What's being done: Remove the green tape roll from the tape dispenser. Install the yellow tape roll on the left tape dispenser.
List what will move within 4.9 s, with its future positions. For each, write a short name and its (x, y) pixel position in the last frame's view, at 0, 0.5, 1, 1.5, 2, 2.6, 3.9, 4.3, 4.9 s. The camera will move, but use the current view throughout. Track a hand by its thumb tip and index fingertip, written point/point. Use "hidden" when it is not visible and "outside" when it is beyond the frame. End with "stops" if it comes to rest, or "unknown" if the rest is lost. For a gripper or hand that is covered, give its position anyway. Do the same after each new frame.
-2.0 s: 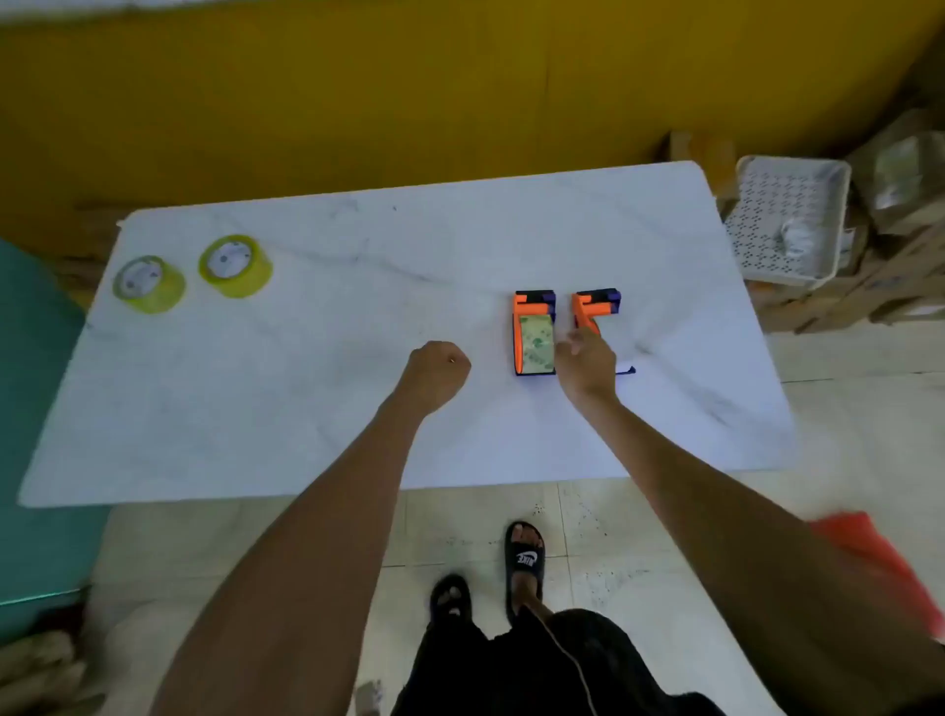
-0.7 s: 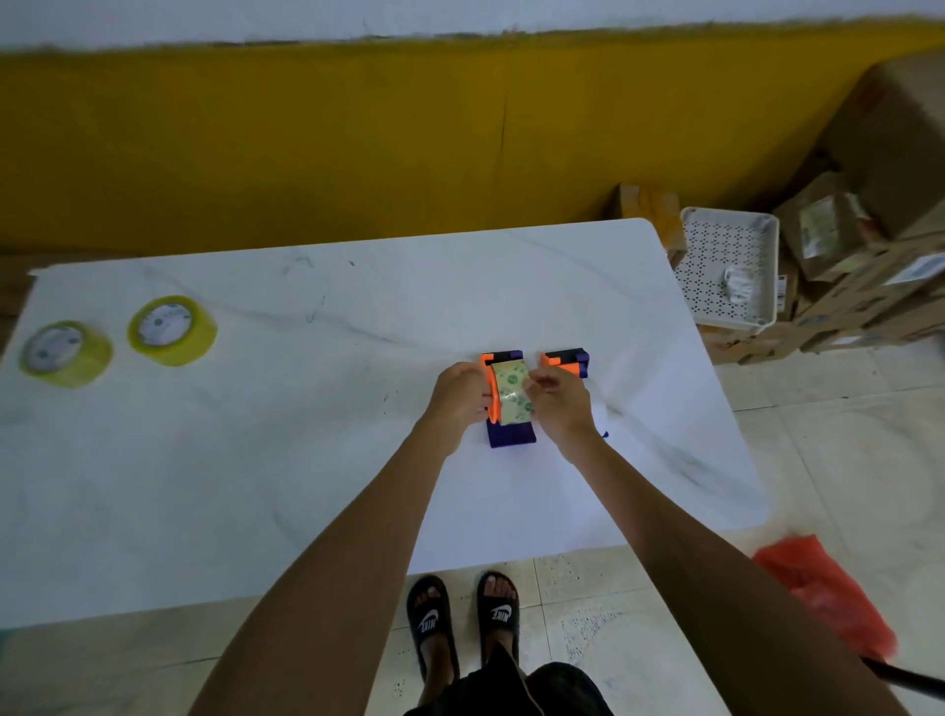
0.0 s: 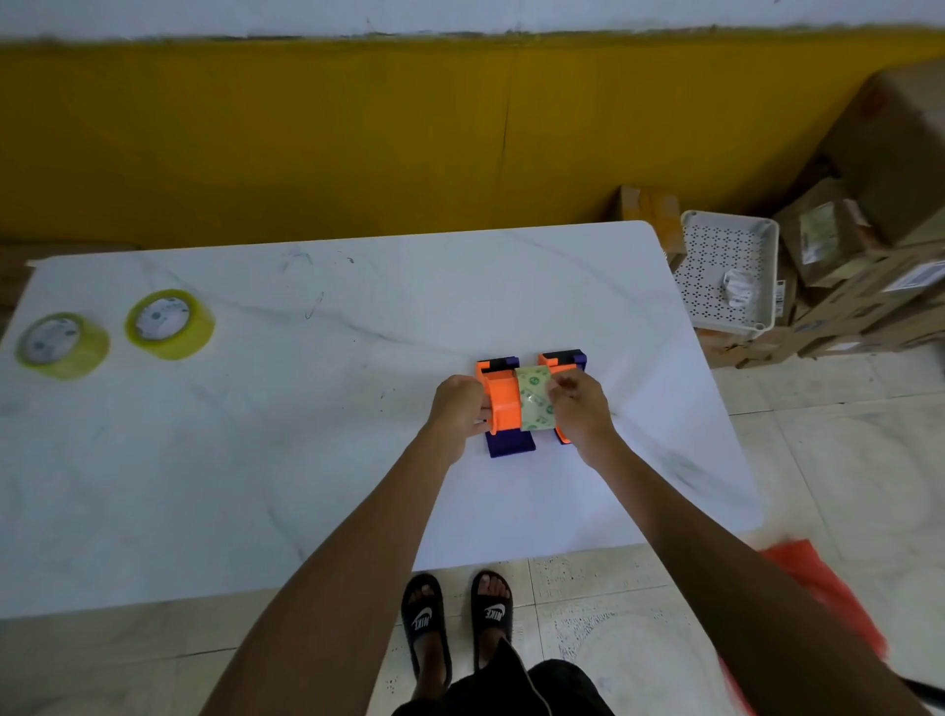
green patterned tape roll: (536, 399) (532, 382) (342, 400) (129, 472) (103, 421) (96, 374) (218, 314) (210, 289) (212, 319)
yellow tape roll: (168, 323) (168, 323) (168, 323) (168, 323) (168, 323) (168, 323) (168, 319) (154, 347) (148, 369)
left hand: (474, 389)/(490, 390) (480, 437)/(484, 418) (272, 419)/(287, 410) (72, 493)/(102, 494) (57, 429)/(85, 440) (58, 376)/(72, 393) (168, 360)/(175, 332) (141, 383)/(162, 365) (133, 410)/(153, 388)
right hand: (554, 381)/(547, 385) (553, 367)/(546, 368) (355, 379)/(352, 384) (135, 445)/(133, 454) (114, 399)/(108, 403) (105, 358)/(100, 362) (230, 297)/(224, 303) (232, 287)/(215, 283) (245, 326)/(264, 325)

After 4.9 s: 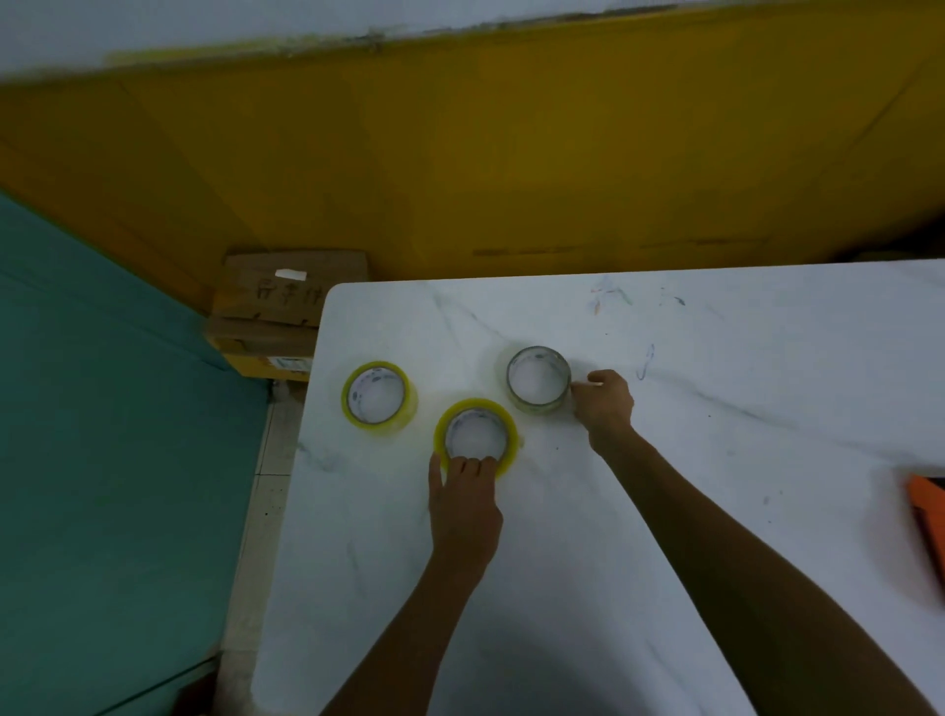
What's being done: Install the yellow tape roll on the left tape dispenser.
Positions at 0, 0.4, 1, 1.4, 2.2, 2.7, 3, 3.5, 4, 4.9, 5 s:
yellow tape roll: (477, 437) (473, 432) (496, 418) (622, 450) outside outside outside outside outside outside outside
orange and blue tape dispenser: (930, 517) (930, 517) (930, 517) (930, 517) (930, 517) (930, 517) (930, 517) outside outside outside outside
left hand: (479, 494)/(489, 463) (491, 475)/(491, 465) (496, 430)/(512, 424) (628, 454)/(637, 454) outside outside outside outside outside outside outside
right hand: (578, 389)/(584, 384) (578, 409)/(568, 418) (506, 399)/(502, 420) (645, 422)/(630, 452) outside outside outside outside outside outside outside

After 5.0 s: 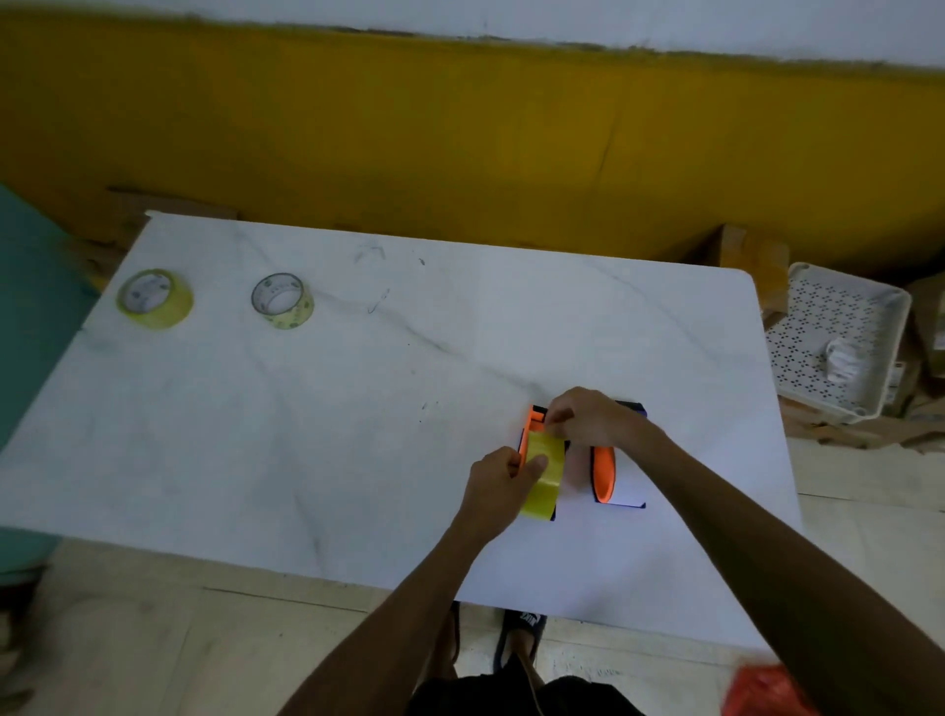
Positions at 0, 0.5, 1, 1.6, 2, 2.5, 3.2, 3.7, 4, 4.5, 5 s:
yellow tape roll: (542, 475) (543, 475) (541, 480) (532, 486) (529, 481) (520, 484) (509, 474) (498, 424) (489, 404) (514, 385) (531, 441)
orange and blue tape dispenser: (536, 458) (538, 458) (538, 461) (532, 466) (532, 461) (528, 470) (517, 461) (514, 415) (510, 393) (523, 378) (530, 433)
left hand: (542, 454)/(518, 481) (540, 453)/(515, 481) (540, 456)/(517, 486) (534, 444)/(498, 479) (549, 445)/(499, 474) (555, 471)/(499, 485) (511, 438)/(480, 481) (468, 383)/(457, 418) (451, 353)/(451, 392) (485, 335)/(493, 387) (513, 398)/(510, 439)
right hand: (552, 428)/(546, 432) (548, 428)/(547, 432) (552, 421)/(555, 427) (546, 427)/(546, 433) (544, 421)/(547, 425) (564, 396)/(561, 399) (560, 388)/(557, 389) (552, 392)/(543, 396) (524, 365)/(514, 363) (559, 350)/(525, 355) (568, 434)/(525, 463)

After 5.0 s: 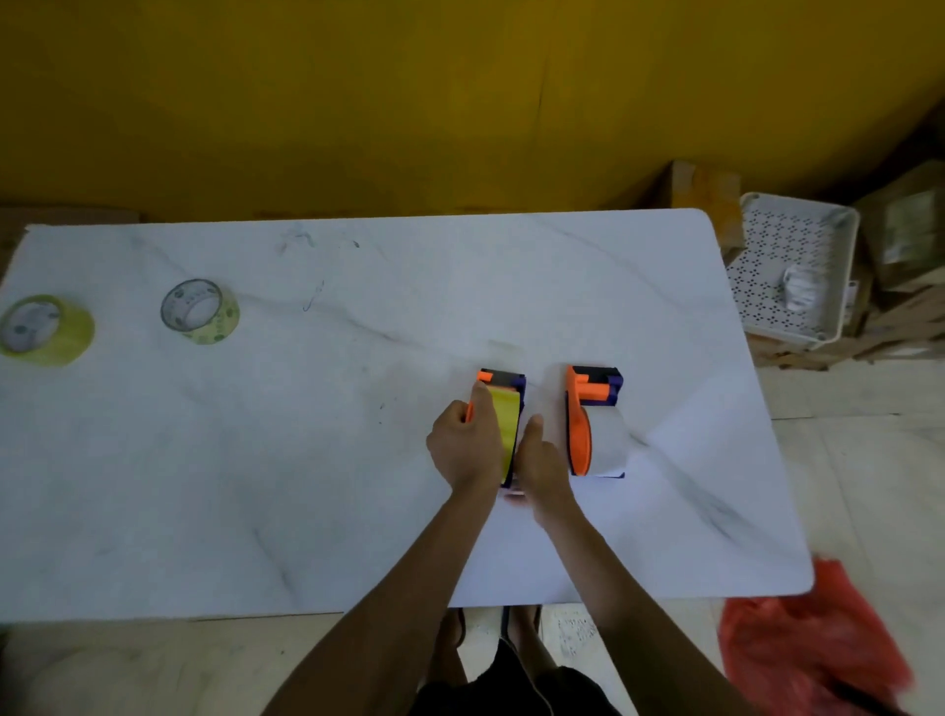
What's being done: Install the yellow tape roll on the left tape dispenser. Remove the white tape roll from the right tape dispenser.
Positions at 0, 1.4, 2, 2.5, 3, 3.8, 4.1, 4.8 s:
white tape roll: (605, 441) (605, 441) (619, 433) (625, 422) (697, 430) (636, 382) (484, 356) (50, 411)
orange and blue tape dispenser: (591, 419) (614, 408) (620, 422) (615, 427) (605, 431) (588, 429) stops
left hand: (475, 387)/(477, 433) (589, 433)/(595, 420) (592, 418)/(607, 436) (594, 408)/(606, 419) (592, 425)/(601, 436) (595, 377)/(607, 406) (463, 339)/(466, 376) outside/(3, 408)
right hand: (539, 414)/(498, 453) (644, 426)/(634, 456) (631, 409)/(627, 428) (637, 395)/(631, 416) (717, 407)/(704, 426) (655, 356)/(644, 385) (494, 326)/(489, 364) (0, 385)/(22, 409)

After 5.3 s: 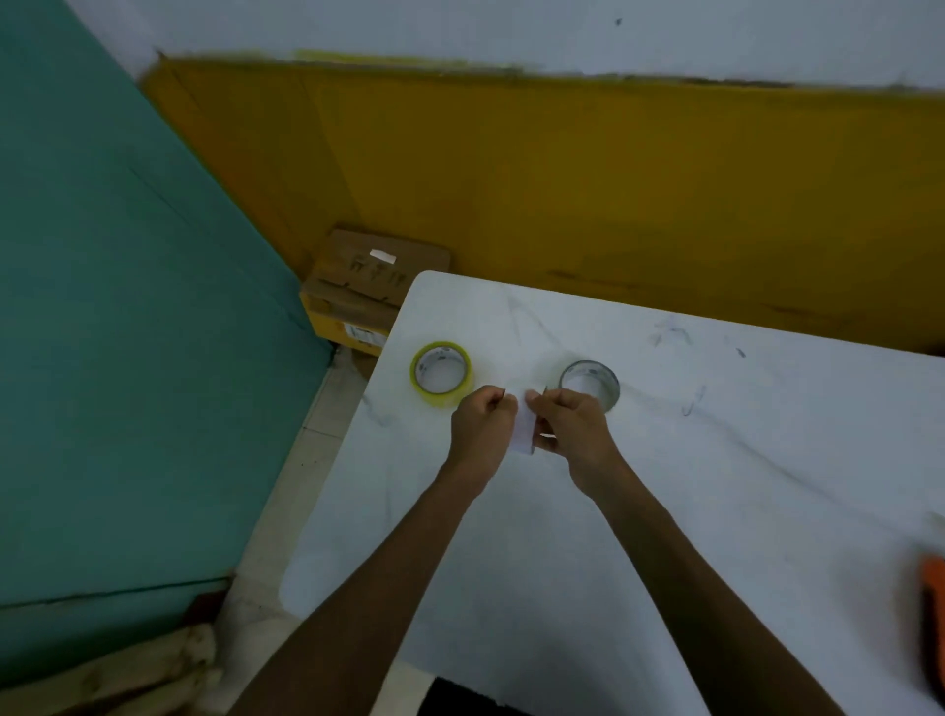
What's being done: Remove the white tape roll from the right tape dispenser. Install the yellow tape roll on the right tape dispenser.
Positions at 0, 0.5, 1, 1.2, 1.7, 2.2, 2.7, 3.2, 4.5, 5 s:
yellow tape roll: (442, 372) (442, 372) (443, 368) (448, 373) (470, 396) (646, 565) outside outside outside outside
white tape roll: (521, 421) (508, 377) (513, 386) stops
left hand: (506, 399)/(515, 408) (525, 390)/(515, 402) (469, 386)/(464, 370) (448, 420)/(446, 391) (462, 402)/(461, 395) (666, 601)/(660, 583) outside outside outside outside
right hand: (530, 396)/(531, 413) (549, 381)/(543, 387) (526, 410)/(518, 412) (517, 419)/(507, 420) (508, 416)/(510, 413) (706, 579)/(695, 567) outside outside outside outside

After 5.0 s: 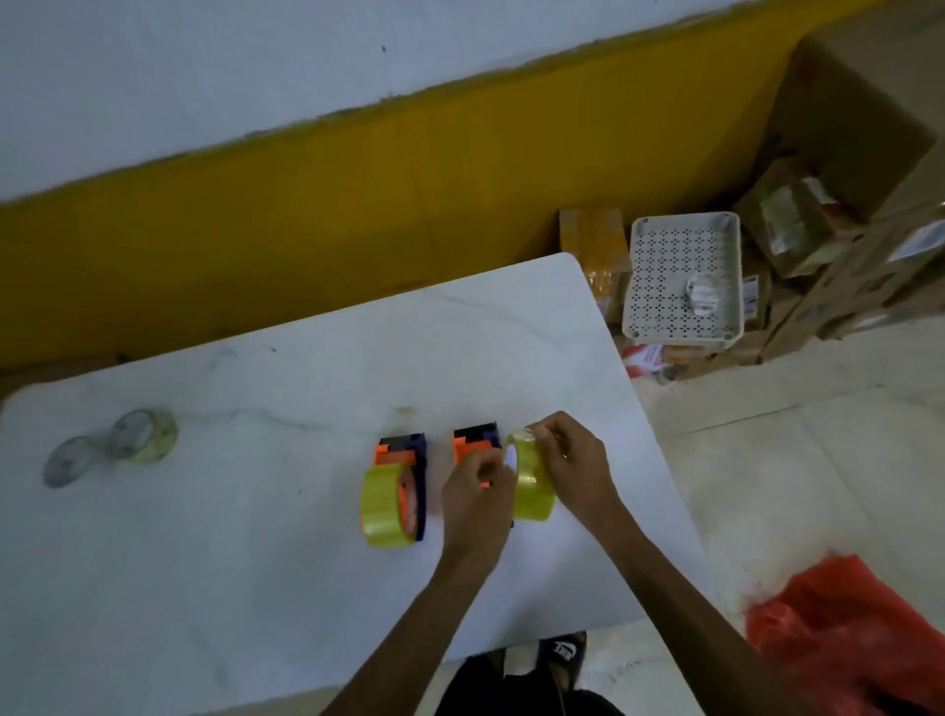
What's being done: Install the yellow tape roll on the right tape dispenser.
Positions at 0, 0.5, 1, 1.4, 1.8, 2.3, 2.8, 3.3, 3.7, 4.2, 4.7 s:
yellow tape roll: (530, 475) (525, 490) (488, 489) (483, 502) (482, 508) (485, 509) (484, 508) (478, 501) (473, 497) (472, 500) (464, 485)
orange and blue tape dispenser: (475, 447) (480, 479) (480, 483) (482, 486) (482, 490) (484, 491) (484, 488) (482, 480) (486, 479) (486, 481) (486, 462)
left hand: (502, 464)/(511, 459) (455, 495)/(449, 475) (458, 475)/(467, 461) (475, 495)/(476, 502) (475, 490)/(464, 519) (475, 482)/(463, 517) (475, 475)/(458, 514) (482, 467)/(457, 503) (499, 487)/(455, 501) (489, 508)/(455, 508) (475, 487)/(446, 499)
right hand: (541, 429)/(535, 443) (538, 444)/(535, 457) (497, 440)/(494, 453) (492, 459)/(487, 471) (476, 462)/(477, 466) (483, 451)/(498, 461) (489, 443)/(496, 457) (489, 438)/(496, 445) (500, 426)/(503, 435) (506, 402)/(509, 410) (493, 446)/(489, 439)

